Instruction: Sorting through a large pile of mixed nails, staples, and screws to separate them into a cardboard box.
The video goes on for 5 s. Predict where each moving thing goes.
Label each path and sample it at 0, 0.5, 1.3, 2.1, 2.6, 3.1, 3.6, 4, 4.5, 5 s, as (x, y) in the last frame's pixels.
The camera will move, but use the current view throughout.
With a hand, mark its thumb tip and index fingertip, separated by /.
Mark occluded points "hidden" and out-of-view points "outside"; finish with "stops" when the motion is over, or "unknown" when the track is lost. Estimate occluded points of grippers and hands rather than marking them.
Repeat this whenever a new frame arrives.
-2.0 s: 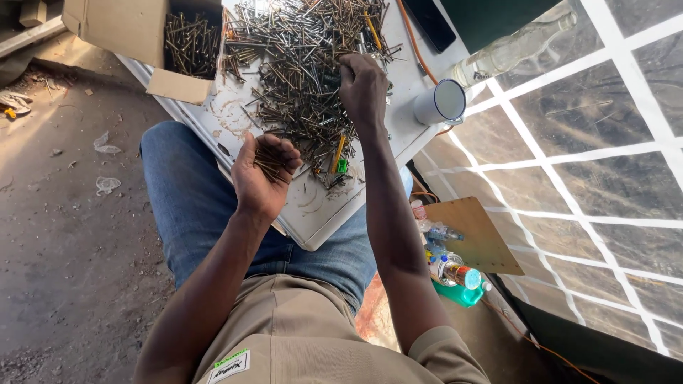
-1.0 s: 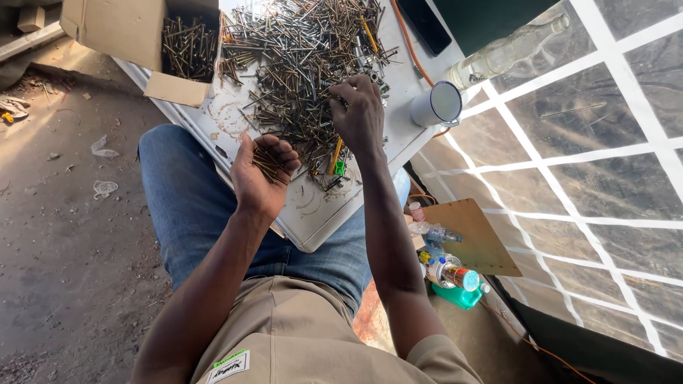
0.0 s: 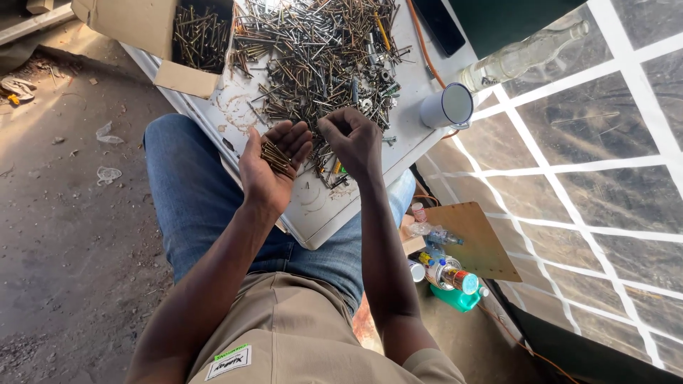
left hand: (250, 130)/(288, 124) (249, 131)/(283, 135) (254, 129)/(289, 128) (260, 131)/(284, 136) (260, 129)/(286, 131) (255, 129)/(282, 140) (255, 128)/(286, 129) (256, 128)/(283, 142) (256, 129)/(285, 137) (255, 131)/(285, 133)
right hand: (321, 123)/(323, 124) (340, 101)/(339, 92) (315, 114)/(315, 117) (328, 100)/(339, 98) (348, 90)/(352, 79) (314, 129)/(305, 121) (302, 121)/(300, 115) (320, 127)/(313, 118) (349, 92)/(347, 88) (328, 114)/(327, 114)

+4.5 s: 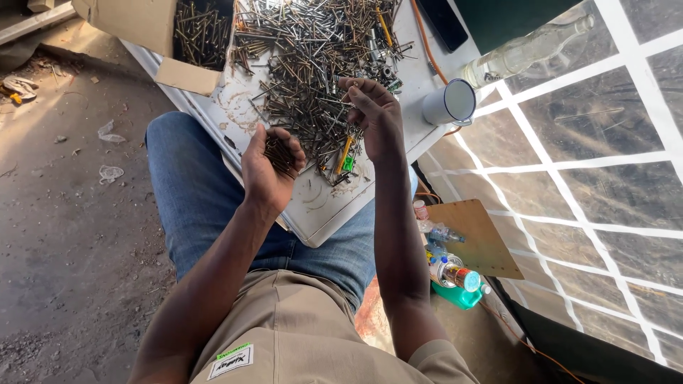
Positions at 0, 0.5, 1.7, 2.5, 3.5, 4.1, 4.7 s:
bunch of rusty brown nails: (280, 154) (278, 152) (281, 151) (278, 155) (280, 153) (349, 176) hidden
left hand: (257, 126)/(286, 134) (256, 128)/(286, 130) (259, 127)/(291, 127) (256, 127)/(283, 136) (257, 128)/(290, 129) (338, 151)/(362, 160) (419, 182)/(421, 207)
right hand: (350, 88)/(348, 84) (329, 110)/(328, 111) (319, 117)/(324, 116) (341, 114)/(344, 107) (323, 125)/(324, 121) (381, 171)/(386, 180) (446, 228)/(447, 233)

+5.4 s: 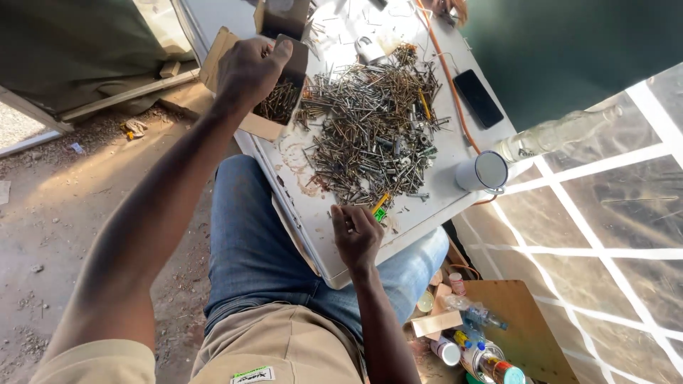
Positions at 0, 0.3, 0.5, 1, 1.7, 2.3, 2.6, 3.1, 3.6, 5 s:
left hand: (288, 42)/(274, 70) (288, 78)/(272, 91) (282, 99)/(274, 98) (287, 109)/(278, 101) (259, 101)/(241, 113) (260, 100)/(271, 94) (283, 100)/(276, 101) (284, 85)/(278, 84) (283, 82)/(274, 77) (346, 188)/(349, 194)
right hand: (335, 208)/(338, 214) (336, 206)/(340, 215) (336, 205)/(340, 215) (336, 205)/(340, 215) (338, 205)/(341, 217) (341, 205)/(344, 218) (340, 206)/(343, 218) (341, 206)/(343, 217) (339, 205)/(341, 215) (381, 167)/(388, 154)

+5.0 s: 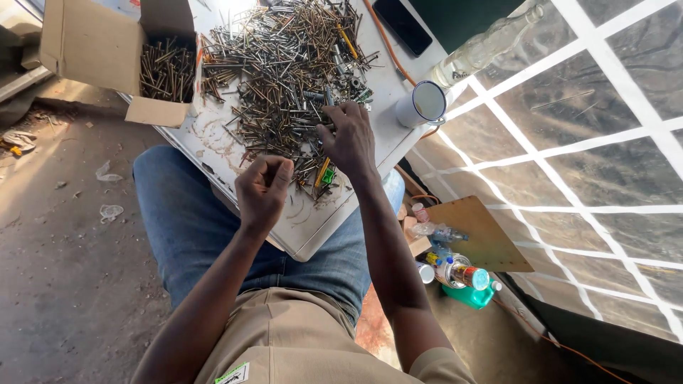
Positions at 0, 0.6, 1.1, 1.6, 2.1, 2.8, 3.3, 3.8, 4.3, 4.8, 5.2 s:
small bunch of brown nails: hidden hidden hidden hidden hidden (253, 158) (247, 167) (242, 162) (240, 164) (237, 168) (239, 161)
left hand: (287, 162)/(292, 168) (275, 150)/(280, 149) (252, 146)/(268, 145) (242, 143)/(258, 145) (234, 144)/(250, 145) (235, 144)/(253, 139) (232, 147)/(247, 145) (223, 147)/(246, 141) (214, 149)/(239, 146) (213, 151)/(237, 148) (218, 148)/(241, 141)
right hand: (321, 128)/(324, 112) (300, 146)/(302, 147) (293, 135)/(298, 137) (291, 131)/(291, 126) (297, 144)/(296, 136) (262, 153)/(262, 150) (290, 161)/(288, 153) (282, 136)/(284, 138) (289, 138)/(289, 140) (286, 101)/(284, 97) (275, 135)/(273, 134)

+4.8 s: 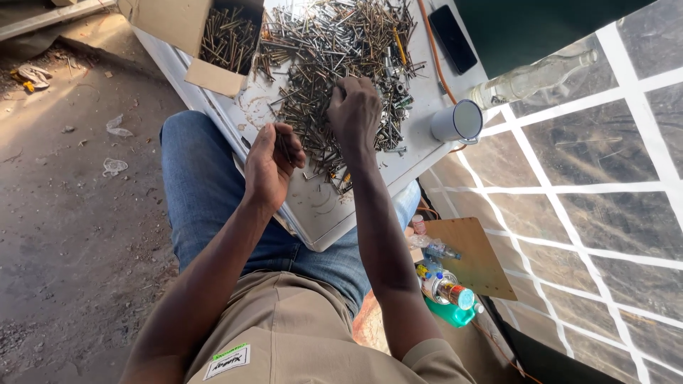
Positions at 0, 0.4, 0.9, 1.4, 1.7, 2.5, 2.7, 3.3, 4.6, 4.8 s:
left hand: (265, 127)/(288, 129) (271, 125)/(293, 123) (263, 123)/(287, 126) (267, 123)/(290, 126) (267, 124)/(291, 122) (263, 123)/(288, 119) (260, 123)/(289, 121) (262, 121)/(295, 115) stops
right hand: (338, 92)/(336, 88) (330, 124)/(328, 122) (320, 78)/(323, 77) (329, 90)/(328, 95) (330, 103)/(329, 105) (287, 140)/(289, 131) (301, 128)/(299, 126) (292, 141)/(297, 137) (308, 139)/(310, 138) (310, 131)/(313, 127)

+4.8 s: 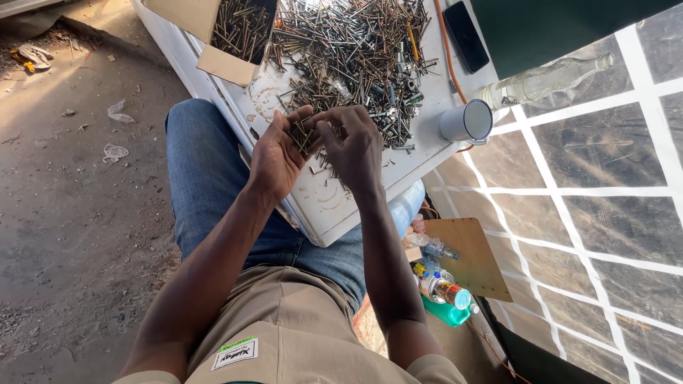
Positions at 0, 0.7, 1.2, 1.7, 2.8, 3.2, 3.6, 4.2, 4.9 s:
small bunch of brown nails: (301, 134) (301, 135) (298, 137) (302, 139) (303, 156) (293, 168) (275, 190) (267, 185) (281, 181)
left hand: (274, 112)/(310, 108) (279, 112)/(314, 108) (278, 114)/(311, 109) (281, 112)/(315, 108) (292, 134)/(309, 131) (282, 142)/(298, 154) (269, 154)/(276, 176) (268, 161)/(282, 161) (272, 152)/(298, 147)
right hand: (322, 122)/(326, 119) (309, 125)/(309, 121) (303, 134)/(302, 127) (309, 122)/(312, 118) (305, 169)/(312, 172) (335, 167)/(339, 163) (357, 158)/(355, 150) (358, 144)/(364, 138) (369, 126)/(369, 126)

